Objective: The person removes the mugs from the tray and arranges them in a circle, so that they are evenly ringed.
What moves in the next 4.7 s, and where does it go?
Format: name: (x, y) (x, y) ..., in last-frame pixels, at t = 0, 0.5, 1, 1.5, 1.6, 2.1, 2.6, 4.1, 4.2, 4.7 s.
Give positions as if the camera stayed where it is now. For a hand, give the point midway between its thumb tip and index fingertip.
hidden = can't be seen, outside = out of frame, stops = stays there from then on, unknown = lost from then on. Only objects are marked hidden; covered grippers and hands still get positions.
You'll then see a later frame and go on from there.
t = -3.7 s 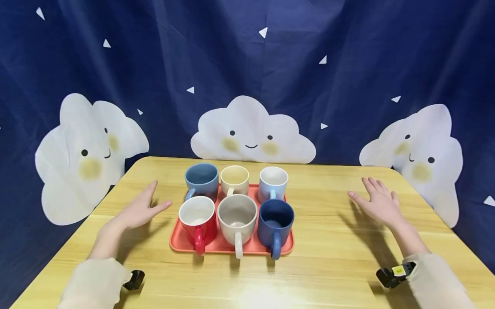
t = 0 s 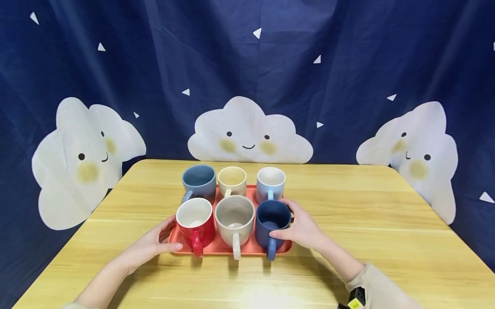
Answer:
navy blue mug: (272, 225) (272, 226) (283, 218) (322, 207) (328, 205) (343, 197) (346, 188) (342, 185) stops
right hand: (272, 218) (271, 220) (283, 211) (323, 198) (330, 197) (349, 187) (350, 180) (351, 178) (352, 176) (340, 162)

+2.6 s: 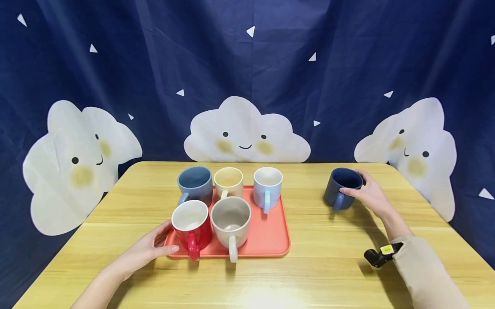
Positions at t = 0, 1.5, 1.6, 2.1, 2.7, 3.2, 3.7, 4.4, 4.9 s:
right hand: (348, 179) (349, 177) (350, 174) (338, 161) (289, 176) (256, 199) (238, 213) (230, 217) (231, 218)

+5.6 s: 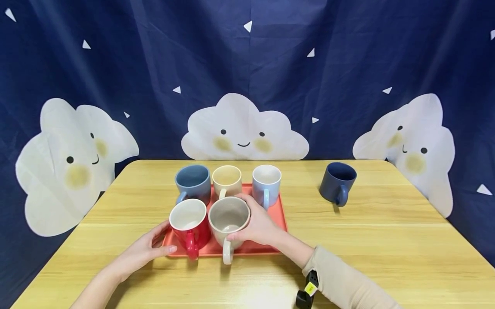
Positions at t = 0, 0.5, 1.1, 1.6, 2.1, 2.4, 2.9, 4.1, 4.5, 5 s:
gray-beige mug: (229, 223) (252, 218) (298, 212) (309, 202) (310, 196) (313, 193) (314, 190) (313, 185) stops
right hand: (228, 218) (252, 211) (301, 204) (312, 194) (314, 186) (317, 186) (320, 184) (325, 183) (321, 176) (264, 192)

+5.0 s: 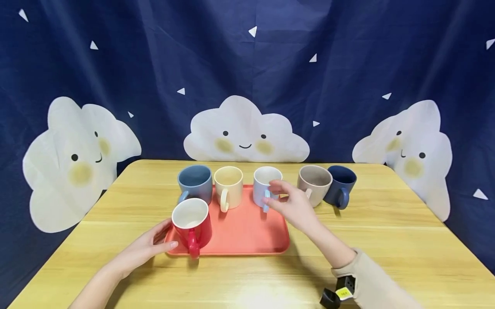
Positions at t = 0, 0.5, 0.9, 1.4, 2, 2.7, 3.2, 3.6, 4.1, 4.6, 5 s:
red mug with white interior: (192, 224) (192, 224) (192, 224) (192, 224) (192, 224) (191, 225) (192, 226) (201, 225) (239, 219) (291, 217) (335, 220)
right hand: (265, 192) (216, 204) (196, 214) (190, 216) (192, 215) (188, 218) (186, 220) (197, 218) (237, 211) (294, 209) (340, 212)

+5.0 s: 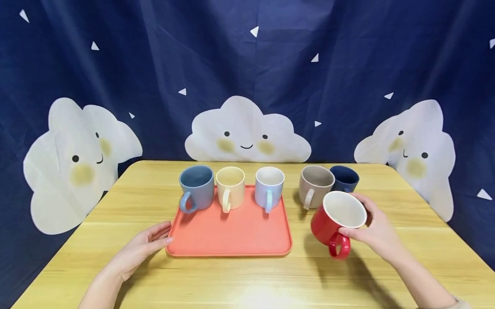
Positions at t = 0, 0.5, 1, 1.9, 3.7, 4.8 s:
red mug with white interior: (338, 221) (383, 220) (382, 210) (375, 204) (370, 200) (371, 199)
right hand: (343, 213) (389, 213) (390, 202) (382, 195) (381, 192) (307, 176)

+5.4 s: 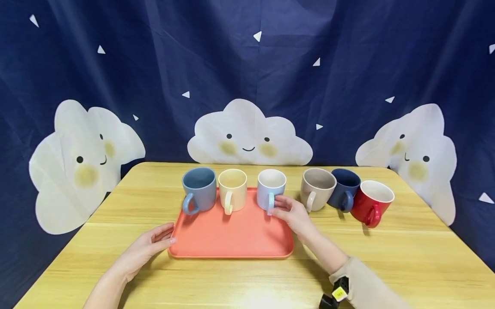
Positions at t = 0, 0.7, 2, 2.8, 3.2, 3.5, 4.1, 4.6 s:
light blue mug with white interior: (271, 190) (272, 192) (300, 208) (356, 222) (391, 229) (415, 230) (401, 229) (397, 229)
right hand: (271, 204) (268, 205) (308, 234) (366, 249) (398, 257) (418, 256) (402, 247) (390, 243)

